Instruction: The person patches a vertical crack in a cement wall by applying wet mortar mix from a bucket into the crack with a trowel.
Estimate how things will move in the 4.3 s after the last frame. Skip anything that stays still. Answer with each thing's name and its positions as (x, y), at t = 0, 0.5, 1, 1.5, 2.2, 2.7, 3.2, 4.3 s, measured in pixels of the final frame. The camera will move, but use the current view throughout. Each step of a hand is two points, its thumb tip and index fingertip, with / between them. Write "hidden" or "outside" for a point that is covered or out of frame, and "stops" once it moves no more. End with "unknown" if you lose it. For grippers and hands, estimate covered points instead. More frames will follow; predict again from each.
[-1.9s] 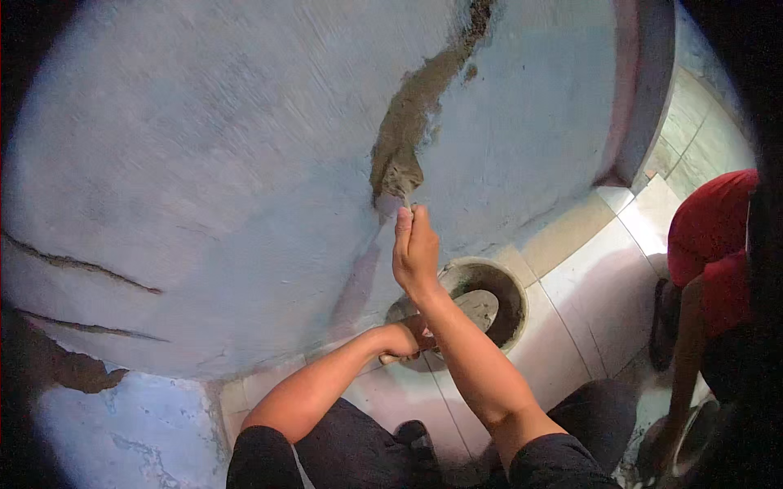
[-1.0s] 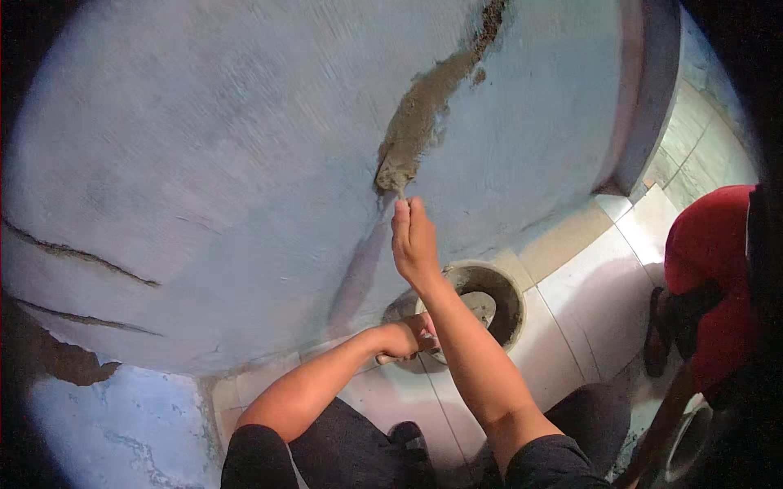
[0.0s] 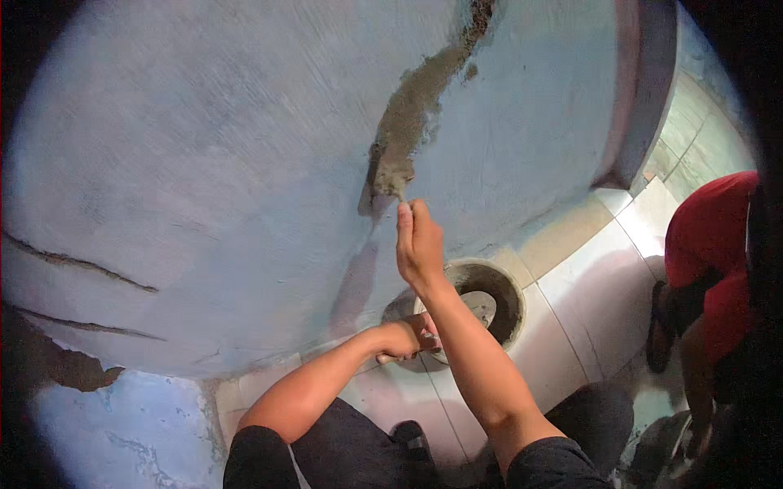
small pointed trowel: (393, 177) (400, 174) (399, 170) (399, 172) (413, 135) (411, 155) (376, 205) (414, 139)
large rounded trowel: (473, 311) (476, 308) (441, 325) (441, 326) (448, 329) (443, 327) (441, 331) (448, 331)
right hand: (400, 206)/(407, 219) (404, 202)/(412, 215) (406, 200)/(412, 213) (407, 204)/(412, 217) (423, 166)/(426, 187) (421, 186)/(422, 200) (397, 227)/(406, 234) (421, 174)/(426, 191)

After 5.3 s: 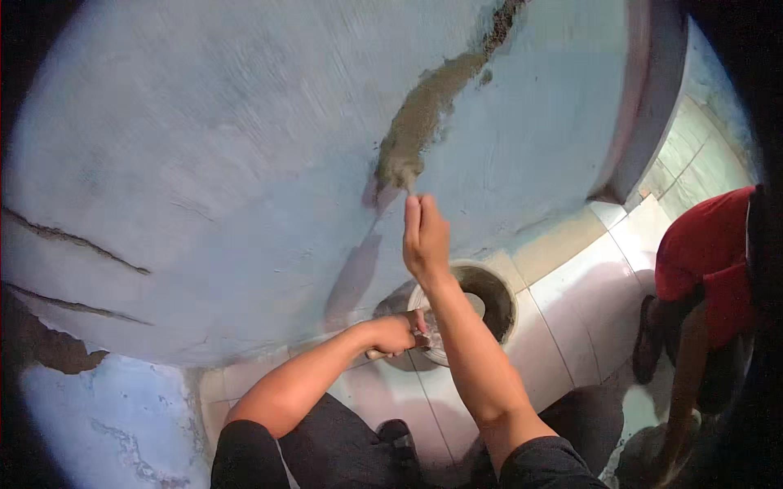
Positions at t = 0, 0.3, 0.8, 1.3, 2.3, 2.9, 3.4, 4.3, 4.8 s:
small pointed trowel: (403, 170) (370, 206) (445, 120) (434, 128) (454, 128) (462, 116) (465, 102) (497, 268) (487, 278)
large rounded trowel: (436, 328) (465, 313) (447, 325) (444, 327) (449, 320) (449, 322) (448, 316) (440, 287) (436, 289)
left hand: (427, 343)/(419, 333) (425, 343)/(421, 334) (429, 344)/(418, 333) (432, 342)/(420, 332) (425, 342)/(418, 328) (426, 343)/(419, 331) (428, 340)/(421, 327) (418, 317)/(413, 304) (410, 318)/(406, 306)
right hand: (398, 210)/(406, 220) (387, 230)/(397, 236) (448, 155)/(449, 173) (439, 163)/(439, 183) (456, 160)/(459, 174) (464, 146)/(469, 166) (477, 133)/(478, 153) (530, 262)/(533, 257) (517, 273)/(518, 270)

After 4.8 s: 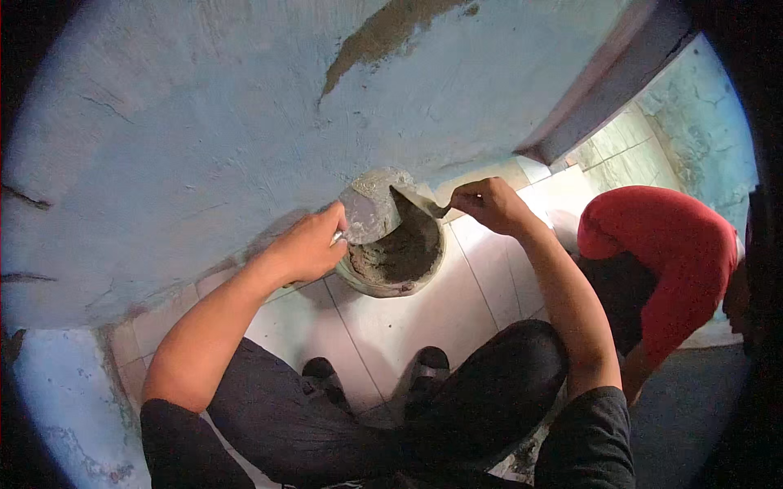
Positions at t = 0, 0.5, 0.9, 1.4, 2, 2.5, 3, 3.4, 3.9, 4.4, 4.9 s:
small pointed trowel: (423, 204) (426, 211) (416, 229) (421, 217) (412, 254) (512, 90) (490, 23) (479, 18) (484, 17) (493, 25) (471, 26)
large rounded trowel: (372, 209) (372, 203) (369, 200) (369, 207) (369, 202) (378, 223) (372, 222) (373, 224) stops
left hand: (342, 240)/(337, 226) (344, 240)/(337, 224) (346, 239)/(337, 224) (347, 241)/(339, 226) (345, 237)/(337, 222) (346, 251)/(340, 237) (343, 253)/(334, 242) (347, 254)/(338, 243) stops
right hand: (457, 203)/(456, 200) (462, 212)/(462, 210) (449, 228)/(448, 225) (453, 216)/(453, 221) (447, 247)/(453, 256) (524, 111)/(503, 129) (505, 52)/(497, 56) (491, 51)/(493, 56) (492, 51)/(497, 53) (499, 56)/(500, 60) (482, 58)/(486, 61)

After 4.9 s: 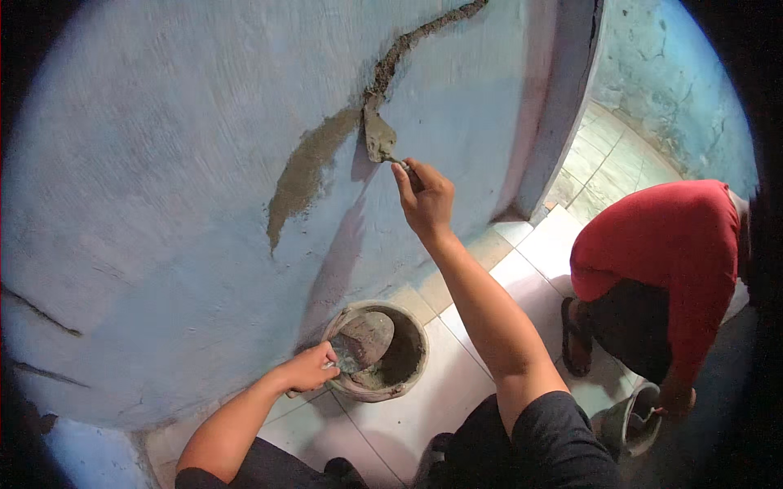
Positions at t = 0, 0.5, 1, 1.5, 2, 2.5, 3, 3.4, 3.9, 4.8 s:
small pointed trowel: (379, 138) (383, 126) (382, 139) (381, 137) (385, 135) (377, 126) (381, 126) (389, 126) (388, 128) (377, 128)

